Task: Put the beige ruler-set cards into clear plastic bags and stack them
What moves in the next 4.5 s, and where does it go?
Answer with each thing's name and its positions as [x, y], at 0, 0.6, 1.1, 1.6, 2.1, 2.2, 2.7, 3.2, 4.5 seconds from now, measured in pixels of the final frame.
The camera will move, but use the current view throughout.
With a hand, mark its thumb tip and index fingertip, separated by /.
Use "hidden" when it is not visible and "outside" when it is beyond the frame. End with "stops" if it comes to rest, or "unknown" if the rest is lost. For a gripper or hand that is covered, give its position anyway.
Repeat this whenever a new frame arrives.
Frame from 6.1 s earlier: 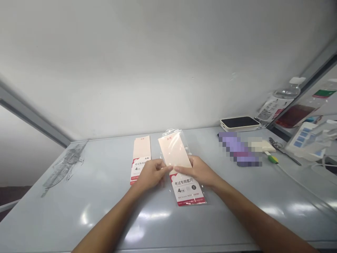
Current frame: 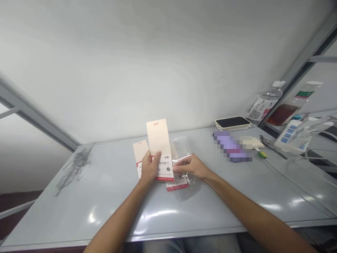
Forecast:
beige ruler-set card: [160, 150] [148, 146] [137, 143] [144, 144] [138, 143] [141, 142] [139, 142] [152, 143] [169, 158]
clear plastic bag: [183, 166] [182, 168] [179, 167] [182, 163] [178, 165] [178, 165] [179, 159] [184, 165] [187, 155]
left hand: [159, 152]/[160, 151] [150, 149]/[149, 151] [139, 149]/[138, 149] [145, 153]/[145, 155] [140, 150]/[139, 154] [142, 151]/[142, 153] [159, 153]/[160, 149] [164, 157]/[165, 154] [167, 160]/[171, 166]
right hand: [175, 171]/[173, 170] [172, 166]/[171, 168] [175, 159]/[173, 160] [176, 159]/[172, 158] [177, 160]/[171, 160] [177, 160]/[171, 160] [177, 161]/[174, 159] [178, 162]/[173, 153] [181, 154]/[177, 149]

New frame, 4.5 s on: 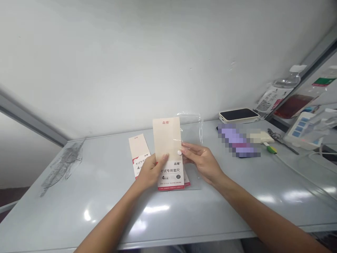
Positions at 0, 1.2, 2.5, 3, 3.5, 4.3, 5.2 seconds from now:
beige ruler-set card: [168, 154] [180, 161] [179, 166] [177, 168] [169, 160] [178, 185] [178, 185]
clear plastic bag: [190, 151] [180, 160] [179, 165] [177, 167] [169, 160] [178, 185] [178, 185]
beige ruler-set card: [140, 154] [140, 154] [140, 154] [140, 154] [140, 154] [140, 154] [139, 161]
left hand: [167, 156]/[170, 163] [165, 159]/[157, 170] [173, 163]/[174, 173] [173, 164]/[170, 175] [165, 155]/[156, 168] [148, 155]/[143, 154] [146, 166]/[132, 160]
right hand: [182, 149]/[178, 144] [176, 160]/[171, 155] [178, 158]/[176, 168] [176, 160]/[173, 170] [177, 162]/[175, 150] [190, 154]/[196, 149] [194, 155]/[197, 154]

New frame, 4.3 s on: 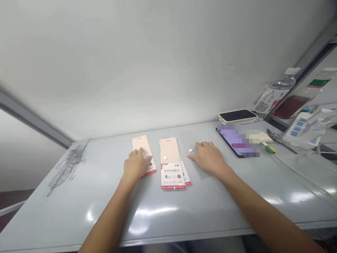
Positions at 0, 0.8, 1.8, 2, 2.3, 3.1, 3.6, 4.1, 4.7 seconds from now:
beige ruler-set card: [143, 153] [142, 160] [187, 147] [187, 146] [183, 146] [171, 148] [175, 152] [170, 145] [163, 141]
clear plastic bag: [197, 158] [197, 159] [189, 179] [184, 167] [181, 160] [188, 174] [190, 176] [182, 166] [183, 170]
left hand: [150, 155]/[145, 155] [148, 167]/[135, 161] [172, 163]/[172, 167] [170, 162]/[171, 165] [169, 160]/[165, 167] [165, 155]/[169, 157] [169, 163]/[174, 166] [165, 156]/[168, 163] [155, 149]/[156, 156]
right hand: [191, 154]/[197, 149] [195, 155]/[197, 154] [183, 163]/[175, 160] [184, 163]/[178, 162] [182, 160]/[176, 156] [180, 155]/[174, 150] [178, 158]/[171, 151] [181, 154]/[175, 154] [186, 149]/[185, 153]

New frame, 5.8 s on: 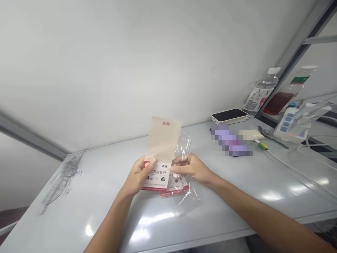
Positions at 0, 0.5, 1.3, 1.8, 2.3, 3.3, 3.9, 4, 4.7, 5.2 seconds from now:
beige ruler-set card: [161, 154] [158, 152] [160, 156] [153, 150] [165, 157] [163, 157] [165, 157] [168, 158] [164, 157] [161, 156]
clear plastic bag: [184, 171] [183, 172] [184, 173] [176, 164] [179, 169] [180, 170] [187, 169] [188, 172] [190, 175] [184, 170]
left hand: [154, 161]/[158, 162] [153, 159]/[155, 164] [156, 160]/[159, 170] [150, 155]/[154, 161] [160, 162]/[160, 174] [159, 160]/[163, 162] [159, 166]/[164, 175] [160, 167]/[165, 176] [158, 163]/[164, 168] [155, 161]/[159, 168]
right hand: [171, 172]/[169, 168] [170, 166]/[170, 170] [170, 168]/[174, 171] [173, 166]/[174, 166] [172, 162]/[176, 167] [175, 160]/[170, 156] [176, 163]/[172, 162] [177, 164]/[173, 164] [175, 165]/[169, 160] [174, 171]/[171, 163]

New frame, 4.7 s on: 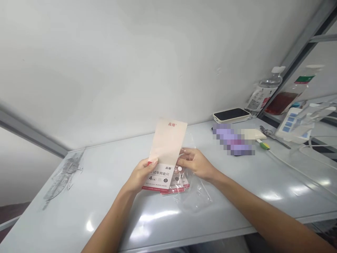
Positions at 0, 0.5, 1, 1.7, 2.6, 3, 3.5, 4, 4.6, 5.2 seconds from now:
beige ruler-set card: [165, 155] [161, 154] [147, 145] [156, 150] [167, 157] [170, 159] [170, 162] [167, 175] [166, 180] [170, 187]
clear plastic bag: [191, 173] [185, 169] [177, 166] [179, 161] [186, 157] [186, 156] [185, 162] [181, 167] [181, 169] [183, 175]
left hand: [158, 161]/[165, 166] [156, 158]/[159, 165] [146, 149]/[150, 152] [154, 154]/[158, 153] [164, 159]/[168, 159] [168, 163]/[172, 160] [169, 165]/[174, 164] [160, 158]/[166, 160] [157, 154]/[161, 152] [159, 157]/[165, 158]
right hand: [175, 163]/[170, 158] [175, 169]/[172, 161] [173, 161]/[169, 156] [172, 161]/[167, 156] [180, 150]/[177, 142] [180, 151]/[174, 146] [179, 150]/[174, 147] [172, 162]/[169, 159] [171, 168]/[167, 166] [171, 168]/[166, 160]

